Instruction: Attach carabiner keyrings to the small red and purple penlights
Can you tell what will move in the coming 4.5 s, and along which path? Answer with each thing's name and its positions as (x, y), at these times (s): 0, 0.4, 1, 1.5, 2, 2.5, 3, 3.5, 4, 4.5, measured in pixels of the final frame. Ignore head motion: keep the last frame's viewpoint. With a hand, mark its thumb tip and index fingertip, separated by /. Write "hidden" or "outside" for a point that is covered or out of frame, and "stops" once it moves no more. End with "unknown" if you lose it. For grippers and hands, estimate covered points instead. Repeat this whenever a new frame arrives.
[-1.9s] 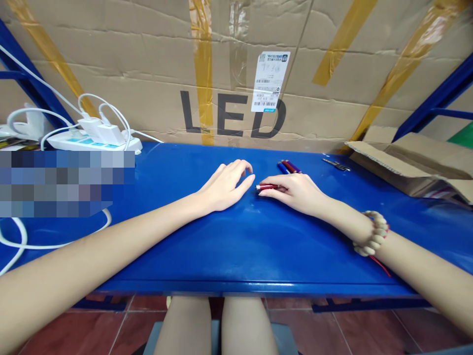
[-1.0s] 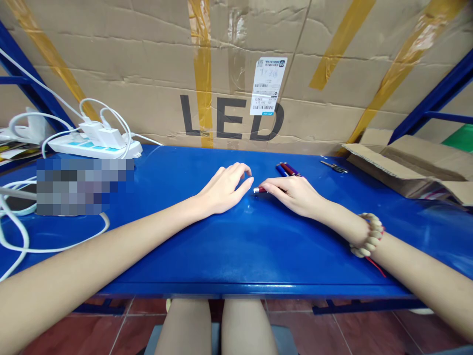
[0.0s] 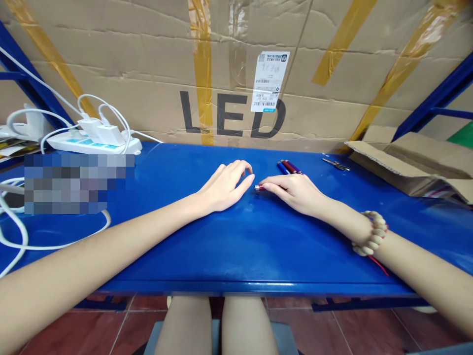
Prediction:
small red penlight: (267, 186) (269, 186) (269, 188) (269, 186) (269, 184) (269, 183) (268, 181) (267, 178) (268, 174) (267, 179)
right hand: (264, 185)/(257, 191) (260, 193)/(256, 189) (259, 195)/(257, 190) (260, 193)/(257, 191) (260, 191)/(257, 189) (261, 190)/(256, 185) (262, 188)/(255, 181) (264, 184)/(256, 178) (266, 180)/(255, 173) (262, 183)/(255, 179)

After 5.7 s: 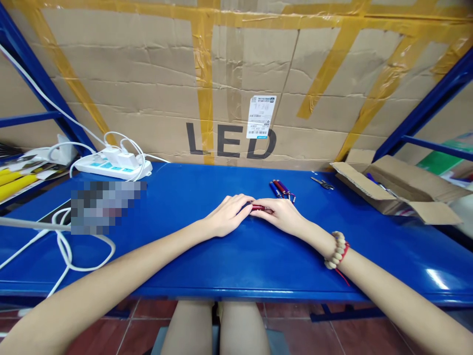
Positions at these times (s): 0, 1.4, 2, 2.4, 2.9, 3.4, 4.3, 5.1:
left hand: (253, 206)/(257, 206) (248, 201)/(254, 203) (251, 205)/(252, 209) (252, 208)/(249, 213) (250, 204)/(247, 213) (250, 204)/(243, 218) (241, 191)/(244, 202) (242, 193)/(246, 206)

